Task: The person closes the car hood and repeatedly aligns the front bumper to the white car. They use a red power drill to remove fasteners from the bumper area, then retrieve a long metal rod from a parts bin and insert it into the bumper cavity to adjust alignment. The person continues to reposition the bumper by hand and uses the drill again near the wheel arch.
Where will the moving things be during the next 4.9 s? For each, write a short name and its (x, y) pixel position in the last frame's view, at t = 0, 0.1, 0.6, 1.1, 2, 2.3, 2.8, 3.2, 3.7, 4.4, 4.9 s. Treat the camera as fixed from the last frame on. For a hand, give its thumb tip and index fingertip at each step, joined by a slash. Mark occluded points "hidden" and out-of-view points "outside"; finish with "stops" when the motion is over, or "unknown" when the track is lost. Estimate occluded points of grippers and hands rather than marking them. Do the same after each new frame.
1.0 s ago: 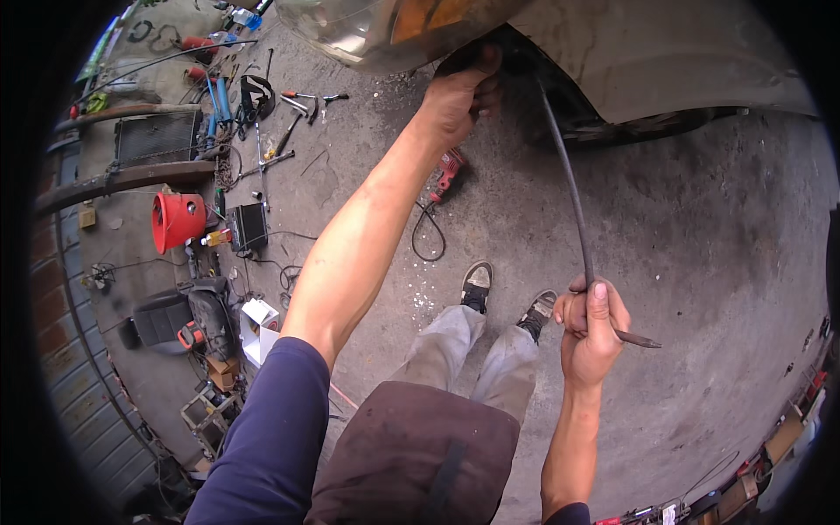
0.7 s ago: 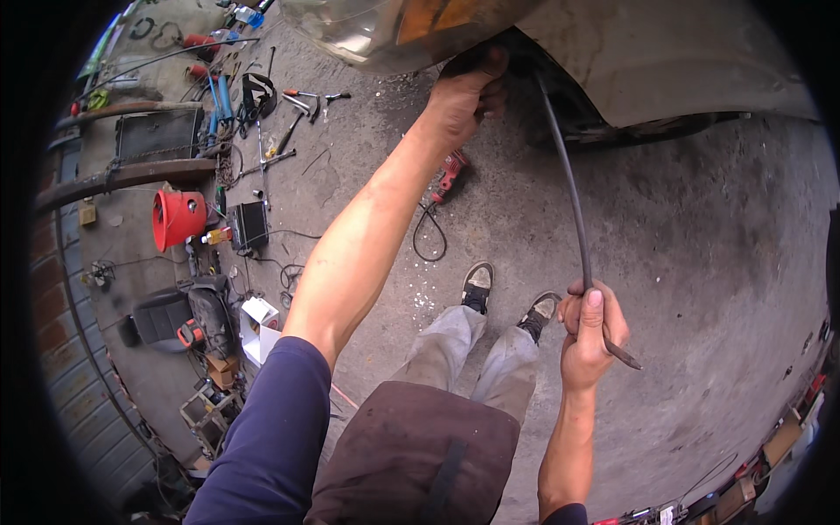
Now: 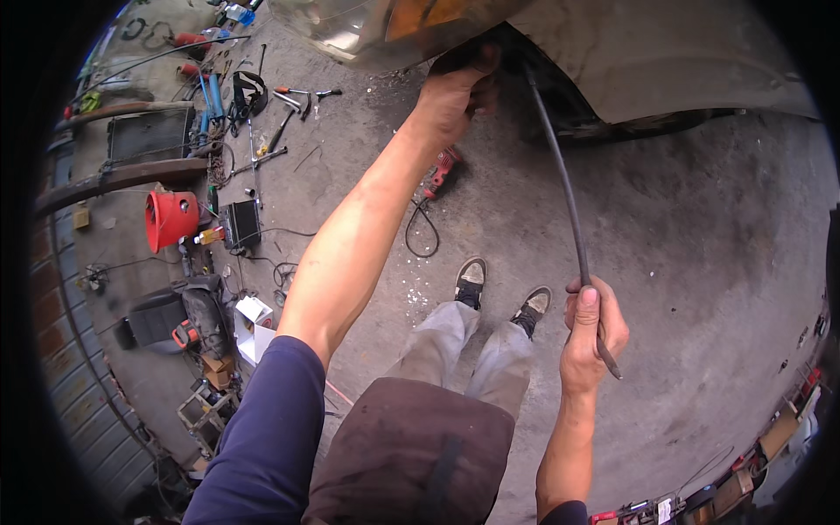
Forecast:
long metal T-handle socket wrench: (575, 215) (574, 214) (568, 215) (525, 303) (374, 348) (347, 302) (323, 320) (247, 242) (201, 150) (113, 330) (49, 270)
red corded power drill: (444, 165) (444, 165) (444, 165) (444, 165) (444, 165) (408, 158) (296, 138) (56, 183) hidden (102, 125) (87, 129)
left hand: (493, 43)/(479, 71) (492, 43)/(479, 71) (505, 50)/(497, 65) (470, 102)/(456, 85) (387, 338)/(392, 341) (359, 301)/(364, 300) (334, 307)/(335, 304) (250, 222)/(259, 233) (210, 129)/(208, 141) (111, 337)/(111, 332) unknown
right hand: (589, 286)/(575, 285) (602, 286)/(572, 290) (602, 300)/(569, 307) (554, 367)/(533, 371) (436, 237)/(439, 244) (438, 175)/(445, 180) (388, 164)/(392, 169) (131, 164)/(134, 171) unknown

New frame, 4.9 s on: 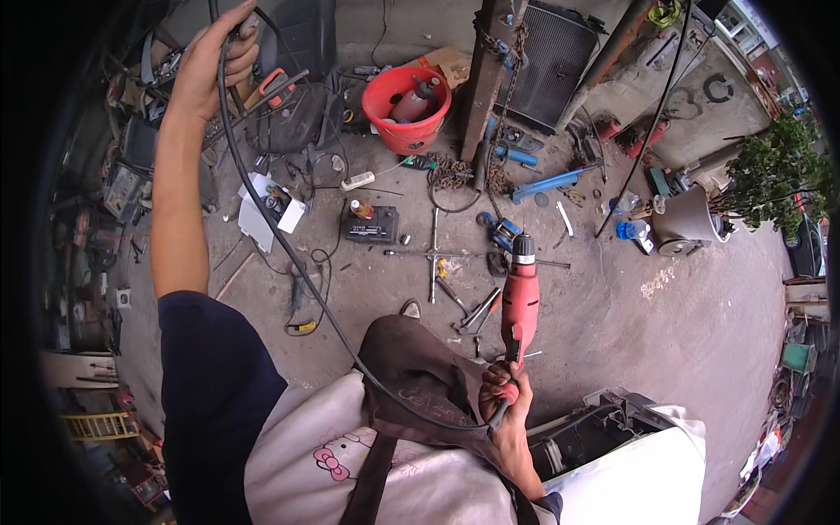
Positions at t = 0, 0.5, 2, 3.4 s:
long metal T-handle socket wrench: (231, 89) (627, 128) (698, 273) hidden
red corded power drill: (520, 308) (688, 361) (771, 255) (716, 390)
left hand: (246, 5)/(243, 34) (660, 63)/(647, 94) (703, 281)/(693, 296) (669, 366)/(664, 367)
right hand: (519, 364)/(513, 371) (635, 387)/(629, 390) (770, 265)/(760, 257) (715, 375)/(709, 374)

